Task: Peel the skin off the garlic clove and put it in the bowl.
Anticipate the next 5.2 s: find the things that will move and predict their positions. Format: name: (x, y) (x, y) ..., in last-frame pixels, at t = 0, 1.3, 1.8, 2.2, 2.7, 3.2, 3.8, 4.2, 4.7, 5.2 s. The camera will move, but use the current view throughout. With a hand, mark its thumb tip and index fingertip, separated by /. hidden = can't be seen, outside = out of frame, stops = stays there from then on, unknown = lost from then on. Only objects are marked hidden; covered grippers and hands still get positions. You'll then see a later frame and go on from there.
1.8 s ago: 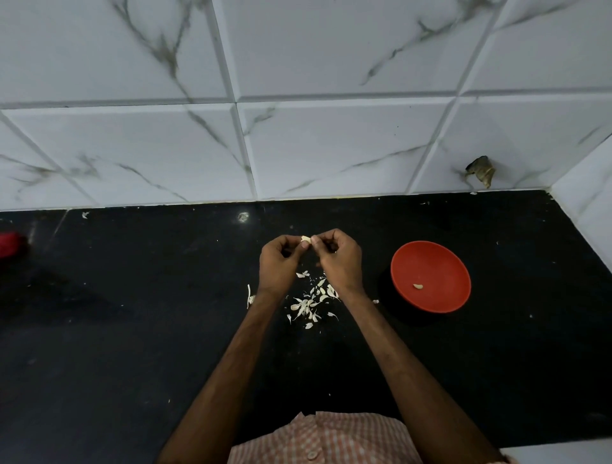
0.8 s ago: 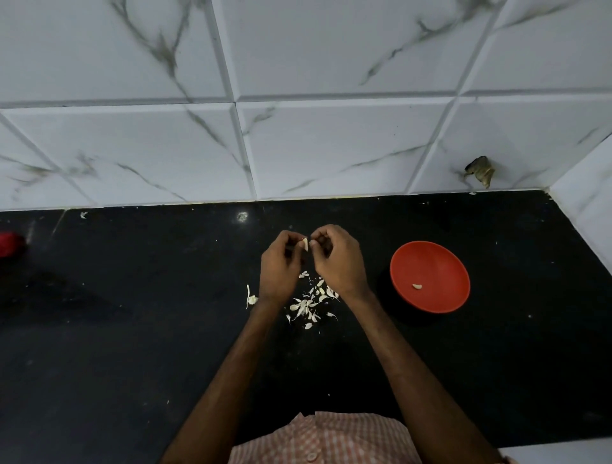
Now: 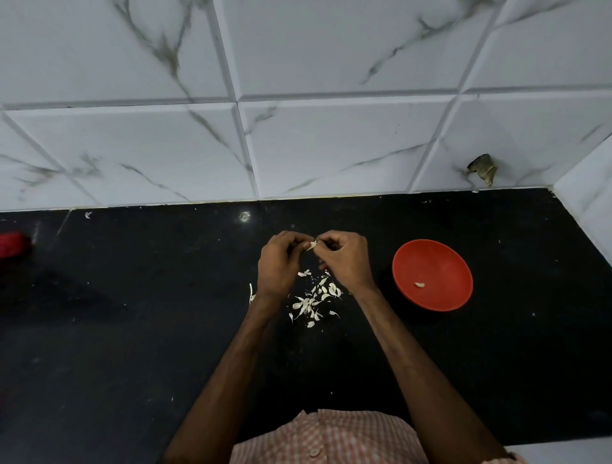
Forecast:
small garlic clove: (312, 245) (302, 236) (309, 238) (308, 235) (295, 236) (333, 246) (374, 257) (390, 261) (410, 266) (410, 266)
left hand: (307, 244)/(312, 241) (299, 243)/(302, 237) (301, 242)/(302, 235) (309, 244)/(309, 233) (300, 237)/(301, 237) (286, 227)/(292, 249) (356, 252)/(368, 250) (341, 261)/(342, 274) (302, 310)/(302, 303) (311, 282)/(315, 277)
right hand: (316, 244)/(313, 245) (312, 242)/(317, 246) (315, 239)/(315, 233) (315, 238)/(312, 237) (316, 241)/(314, 255) (326, 228)/(309, 230) (400, 241)/(371, 234) (414, 254)/(412, 252) (336, 296)/(327, 285) (336, 284)/(332, 275)

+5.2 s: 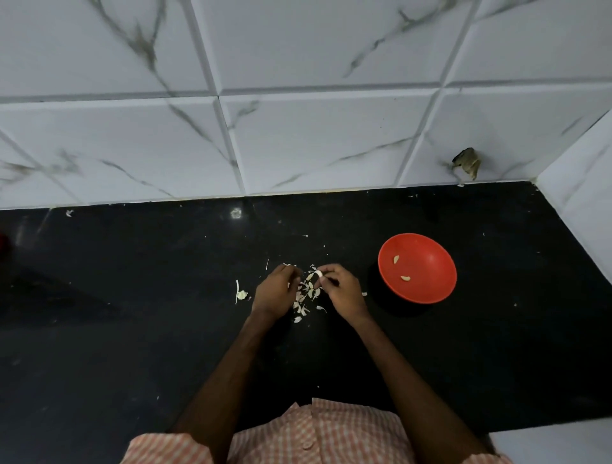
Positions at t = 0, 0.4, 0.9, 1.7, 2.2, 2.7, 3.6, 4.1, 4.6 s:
small garlic clove: (318, 274) (305, 273) (306, 266) (304, 256) (306, 244) (305, 242) (301, 236) stops
left hand: (298, 277)/(301, 272) (302, 274)/(300, 282) (305, 270)/(299, 282) (303, 258)/(304, 277) (299, 245)/(298, 261) (293, 255)/(302, 253) (296, 244)/(296, 230) (298, 247)/(302, 234) (295, 241)/(300, 227)
right hand: (322, 279)/(318, 270) (310, 277)/(306, 274) (311, 271)/(308, 269) (307, 261)/(301, 254) (312, 248)/(305, 243) (310, 246)/(307, 239) (311, 234)/(306, 236) (308, 236)/(305, 239) (306, 234)/(303, 236)

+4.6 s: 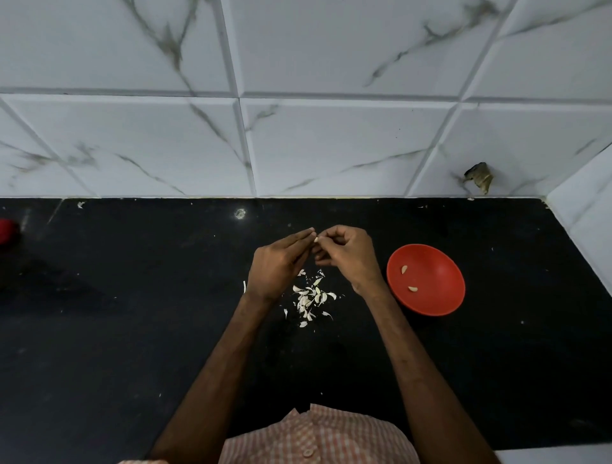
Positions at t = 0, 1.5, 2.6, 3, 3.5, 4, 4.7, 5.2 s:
small garlic clove: (316, 239) (309, 232) (303, 221) (308, 222) (313, 226) (306, 224) (305, 229) (305, 231)
left hand: (308, 246)/(314, 232) (303, 238)/(308, 229) (298, 226)/(306, 239) (304, 228)/(308, 238) (307, 231)/(313, 238) (302, 228)/(306, 239) (301, 226)/(312, 241) (303, 229)/(308, 248)
right hand: (320, 239)/(316, 241) (314, 235)/(311, 236) (315, 238)/(311, 244) (313, 220)/(313, 222) (320, 226)/(316, 228) (329, 239)/(323, 228) (306, 235)/(309, 236) (308, 222)/(311, 235)

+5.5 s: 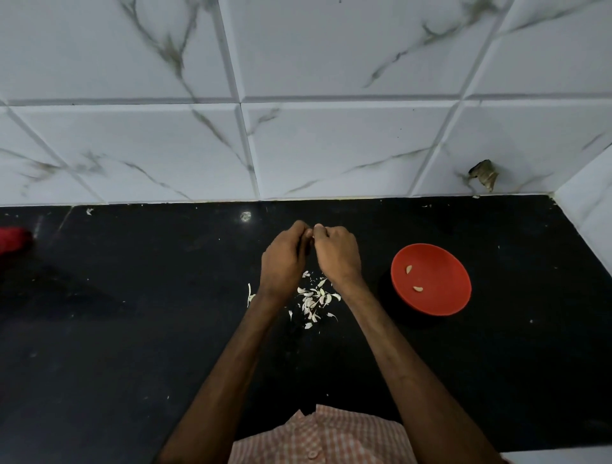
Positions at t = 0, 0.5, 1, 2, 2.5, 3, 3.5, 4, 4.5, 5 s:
small garlic clove: (308, 232) (309, 230) (310, 228) (316, 237) (327, 263) (310, 270) (305, 263) (301, 258) (317, 272) (323, 281)
left hand: (308, 230)/(306, 245) (305, 223)/(313, 241) (304, 224)/(309, 243) (300, 258)/(300, 268) (306, 275)/(304, 284) (309, 273)/(315, 281) (304, 266)/(307, 281) (298, 262)/(297, 275) (306, 272)/(296, 284) (299, 288)/(294, 292)
right hand: (319, 222)/(314, 248) (307, 222)/(313, 233) (314, 227)/(310, 220) (320, 236)/(322, 234) (331, 263)/(327, 258) (312, 270)/(309, 270) (308, 263)/(306, 262) (308, 260)/(303, 257) (314, 277)/(307, 275) (327, 282)/(321, 280)

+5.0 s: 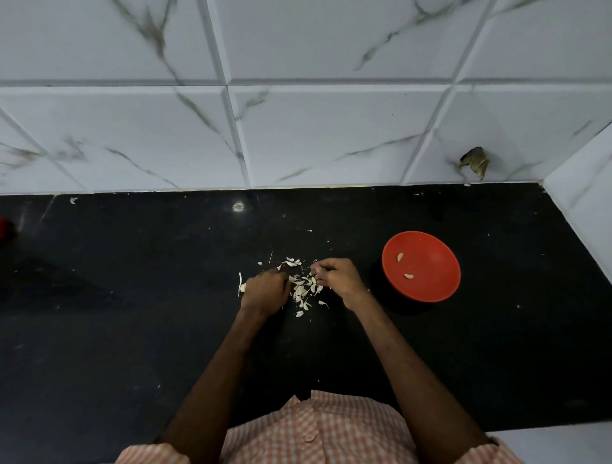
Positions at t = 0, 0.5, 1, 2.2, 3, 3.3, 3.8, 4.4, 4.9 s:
small garlic clove: (314, 269) (311, 269) (306, 256) (304, 249) (297, 242) (301, 246) (299, 244) (297, 242) (298, 239)
left hand: (289, 276)/(285, 280) (297, 282)/(282, 288) (310, 259)/(305, 254) (301, 253)/(300, 254) (291, 241)/(297, 247) (294, 243)/(295, 248) (294, 242)/(297, 245) (290, 239)/(298, 242) (298, 242)/(297, 231)
right hand: (318, 271)/(312, 268) (310, 263)/(310, 266) (310, 259)/(306, 256) (307, 250)/(306, 253) (310, 248)/(304, 258) (307, 245)/(304, 245) (303, 246)/(302, 246) (303, 243)/(299, 243) (303, 240)/(303, 241)

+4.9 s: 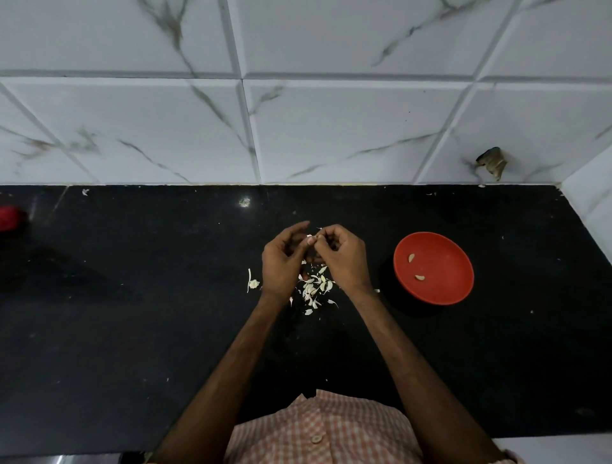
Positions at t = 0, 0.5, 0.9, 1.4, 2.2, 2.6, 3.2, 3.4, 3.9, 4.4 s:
left hand: (311, 240)/(310, 229) (309, 240)/(316, 230) (299, 235)/(306, 231) (303, 236)/(305, 231) (308, 238)/(309, 235) (309, 241)/(311, 238) (309, 239)/(310, 236) (309, 239)/(308, 232) (304, 240)/(308, 230) (299, 239)/(308, 230)

